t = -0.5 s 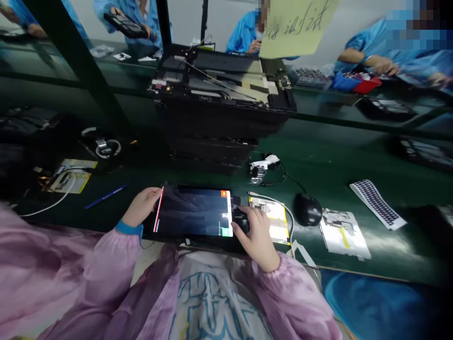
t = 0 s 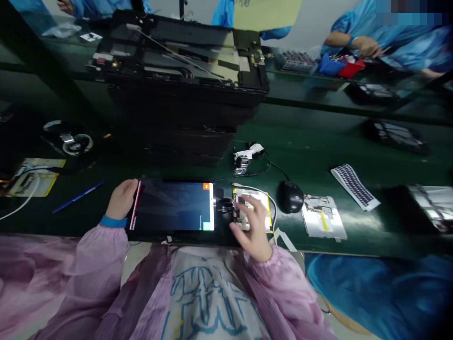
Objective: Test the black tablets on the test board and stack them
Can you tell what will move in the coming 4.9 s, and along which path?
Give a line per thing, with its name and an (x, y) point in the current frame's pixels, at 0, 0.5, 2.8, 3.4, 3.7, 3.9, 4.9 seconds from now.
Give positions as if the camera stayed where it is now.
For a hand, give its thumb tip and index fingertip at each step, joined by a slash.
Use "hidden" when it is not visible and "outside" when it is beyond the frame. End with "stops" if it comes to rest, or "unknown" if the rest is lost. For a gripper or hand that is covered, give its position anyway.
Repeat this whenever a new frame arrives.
black tablet: (173, 206) (176, 209) (175, 209) (184, 216) (186, 218) (186, 218) (153, 234)
blue pen: (78, 197) (78, 197) (78, 197) (78, 197) (79, 201) (85, 204) hidden
left hand: (141, 179)/(140, 187) (138, 180)/(141, 185) (145, 185)/(137, 181) (133, 189)/(134, 188) (92, 200)/(88, 196) (98, 197)/(97, 198) unknown
right hand: (231, 222)/(232, 205) (242, 206)/(247, 194) unknown

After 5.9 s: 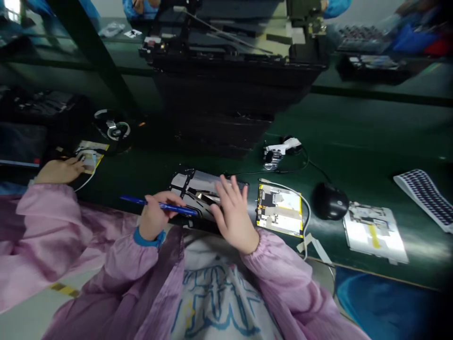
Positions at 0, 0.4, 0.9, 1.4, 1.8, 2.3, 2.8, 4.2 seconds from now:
blue pen: (159, 205) (200, 209) (206, 215) (207, 198) (211, 202) (210, 205) stops
blue pen cap: hidden hidden (232, 213) (238, 210) (243, 208) (247, 206) (245, 210) (242, 214)
left hand: (148, 194)/(182, 205) (214, 209)/(204, 224) (218, 223)/(215, 215) (221, 212)/(221, 212) (224, 216)/(223, 219) (224, 217)/(223, 220) (224, 218)/(225, 221) (226, 214)/(221, 210)
right hand: (211, 206)/(210, 187) (218, 220)/(217, 212) (231, 213)/(229, 215) (278, 162)/(272, 166) (279, 155)/(274, 160) (243, 208)/(240, 208) (242, 211)/(239, 209) (238, 216)/(235, 214)

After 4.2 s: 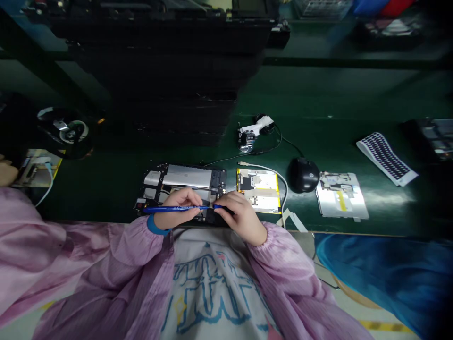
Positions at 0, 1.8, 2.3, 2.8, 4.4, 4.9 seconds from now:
black tablet: (181, 191) (266, 67) hidden hidden hidden hidden
black tablet: (166, 6) (166, 6) outside (191, 197) (181, 211) (179, 218)
blue pen: (173, 209) (21, 130) outside (111, 240) (127, 225) (126, 233)
left hand: (201, 210)/(196, 207) (51, 87)/(47, 84) outside (135, 217)/(117, 221) (143, 206)/(131, 213) (142, 213)/(129, 220)
right hand: (215, 209)/(212, 207) (305, 48)/(299, 55) (245, 7)/outside (252, 217)/(246, 195) (200, 210)/(204, 207) unknown

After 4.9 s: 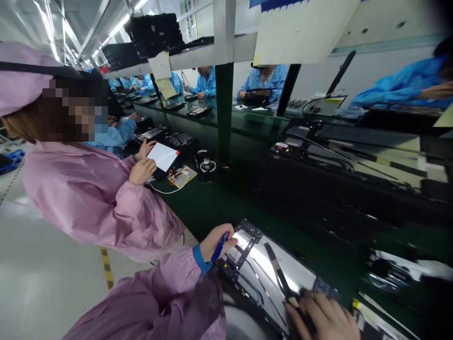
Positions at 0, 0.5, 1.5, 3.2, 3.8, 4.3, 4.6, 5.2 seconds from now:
black tablet: (273, 279) (282, 290) (286, 262) (262, 256) (264, 282) stops
blue pen: (219, 247) (220, 251) (242, 243) (219, 226) (386, 336) (357, 307) (355, 309) (359, 307)
left hand: (238, 243)/(227, 240) (245, 242)/(231, 242) (275, 246)/(253, 241) (239, 231)/(228, 224) (399, 334)/(392, 325) (370, 306)/(368, 306) (368, 306)/(369, 305) (370, 308)/(372, 303)

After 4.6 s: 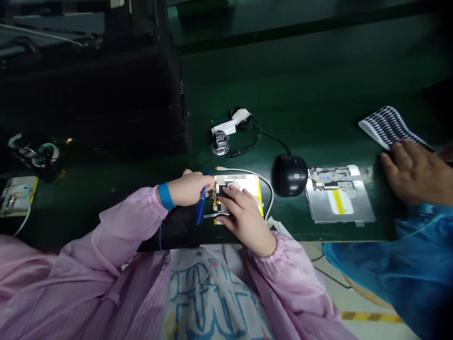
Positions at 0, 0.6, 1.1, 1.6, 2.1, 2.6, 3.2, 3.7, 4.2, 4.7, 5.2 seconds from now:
blue pen: (201, 204) (201, 201) (201, 203) (201, 203) (202, 202) (211, 203) (209, 202) (215, 215) (209, 227) (209, 215) (211, 211)
left hand: (207, 194)/(205, 194) (207, 194)/(205, 192) (206, 194)/(204, 192) (203, 195)/(205, 193) (205, 195)/(205, 193) (210, 195)/(211, 192) (209, 192)/(209, 192) (225, 206)/(224, 209) (222, 217)/(211, 215) (213, 197)/(211, 200) (212, 195)/(212, 199)
right hand: (218, 215)/(216, 199) (218, 215)/(215, 199) (218, 216)/(216, 199) (218, 216)/(217, 199) (218, 216)/(215, 199) (217, 216)/(214, 199) (216, 214)/(211, 196) (233, 213)/(220, 208) (230, 215)/(226, 217) (224, 213)/(218, 203) (224, 214)/(218, 201)

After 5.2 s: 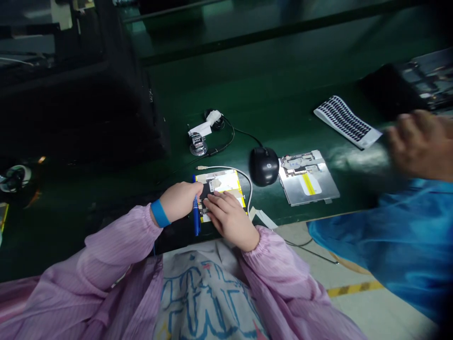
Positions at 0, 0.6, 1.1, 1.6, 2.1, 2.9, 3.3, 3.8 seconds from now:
black tablet: (131, 215) (131, 215) (134, 231) (137, 229) (137, 232) (137, 238) (128, 246) (133, 243)
blue pen: (196, 212) (195, 212) (62, 228) (54, 231) (60, 229) (67, 236) (58, 241) (56, 238)
left hand: (196, 197)/(196, 201) (199, 199)/(194, 203) (82, 218)/(67, 223) (73, 212)/(66, 218) (77, 207)/(77, 217) (73, 215)/(79, 224) (52, 229)/(65, 225) (56, 218)/(82, 223)
right hand: (208, 213)/(202, 202) (207, 216)/(201, 201) (207, 203)/(207, 187) (202, 200)/(203, 185) (144, 285)/(136, 259) (125, 287)/(105, 263) (91, 215)/(100, 215) (84, 247)/(86, 250)

